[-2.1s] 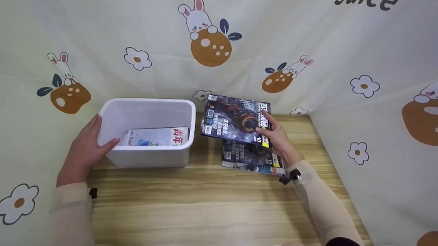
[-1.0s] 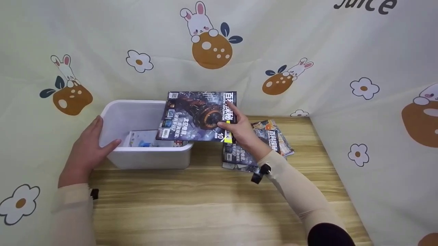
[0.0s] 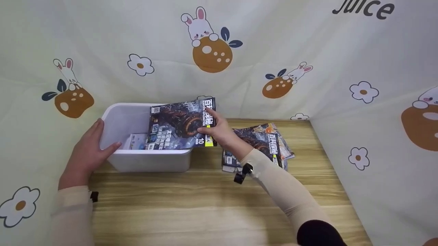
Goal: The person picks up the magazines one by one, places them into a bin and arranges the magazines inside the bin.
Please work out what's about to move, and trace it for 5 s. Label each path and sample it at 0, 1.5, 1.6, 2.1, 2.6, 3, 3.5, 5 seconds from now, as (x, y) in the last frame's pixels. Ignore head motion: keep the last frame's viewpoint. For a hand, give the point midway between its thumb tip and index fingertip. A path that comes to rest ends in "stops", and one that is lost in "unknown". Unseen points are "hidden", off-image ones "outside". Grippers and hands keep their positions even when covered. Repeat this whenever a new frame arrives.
dark magazine with orange ring cover: (182, 124) (160, 126) (159, 125) (154, 125) (149, 127) (153, 135) (158, 143) (158, 143)
right hand: (199, 121) (175, 118) (173, 118) (169, 117) (165, 118) (165, 113) (177, 116) (266, 148)

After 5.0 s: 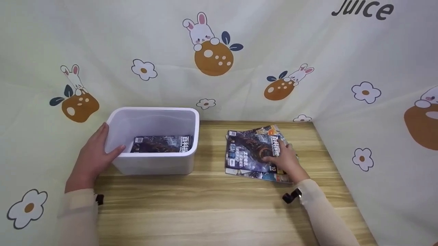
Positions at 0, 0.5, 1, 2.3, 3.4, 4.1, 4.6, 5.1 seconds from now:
dark magazine with orange ring cover: (254, 151) (254, 150) (254, 151) (254, 151) (254, 148) (253, 137) (246, 129) (243, 126)
right hand: (269, 150) (267, 154) (266, 156) (270, 154) (268, 146) (270, 138) (264, 130) (260, 126)

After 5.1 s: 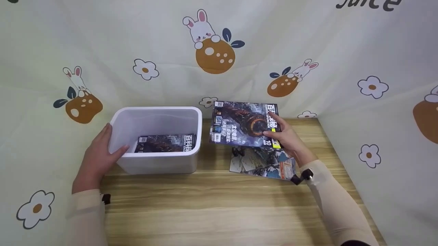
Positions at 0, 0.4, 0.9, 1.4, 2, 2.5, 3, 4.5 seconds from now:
dark magazine with orange ring cover: (246, 124) (236, 123) (218, 120) (203, 119) (188, 124) (177, 127) (171, 129) (158, 131)
right hand: (264, 124) (254, 122) (237, 118) (223, 117) (205, 119) (194, 123) (188, 123) (171, 123)

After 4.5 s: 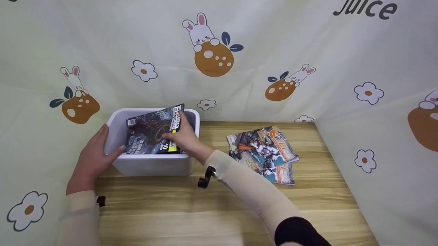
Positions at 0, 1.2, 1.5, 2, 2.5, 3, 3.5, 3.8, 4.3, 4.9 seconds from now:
dark magazine with orange ring cover: (155, 133) (161, 147) stops
right hand: (169, 124) (197, 128) (236, 136) (270, 140) (278, 144) (276, 147) (274, 148) (274, 148) (274, 144) (276, 142)

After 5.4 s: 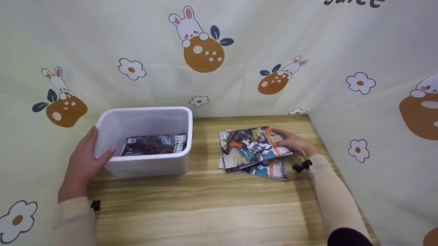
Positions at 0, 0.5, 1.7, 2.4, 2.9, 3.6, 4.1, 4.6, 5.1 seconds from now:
colorful magazine with orange title: (255, 147) (252, 147) (247, 130) (243, 122) (234, 114) (206, 112) (191, 113) (178, 117) (169, 121)
right hand: (269, 139) (266, 140) (269, 124) (270, 115) (262, 108) (235, 103) (219, 104) (204, 106) (192, 109)

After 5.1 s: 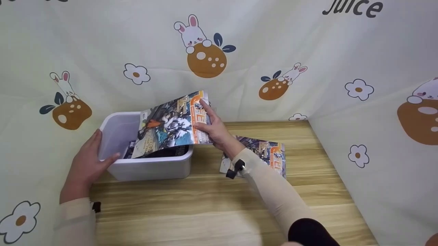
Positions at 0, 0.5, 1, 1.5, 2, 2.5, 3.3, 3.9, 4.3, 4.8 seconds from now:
colorful magazine with orange title: (172, 124) (163, 128) (160, 130) (154, 132) (150, 133) (149, 134) (148, 135) (156, 139) (157, 148) (157, 148)
right hand: (195, 114) (185, 117) (176, 119) (170, 121) (167, 124) (165, 126) (166, 127) (173, 128) (195, 128) (227, 141)

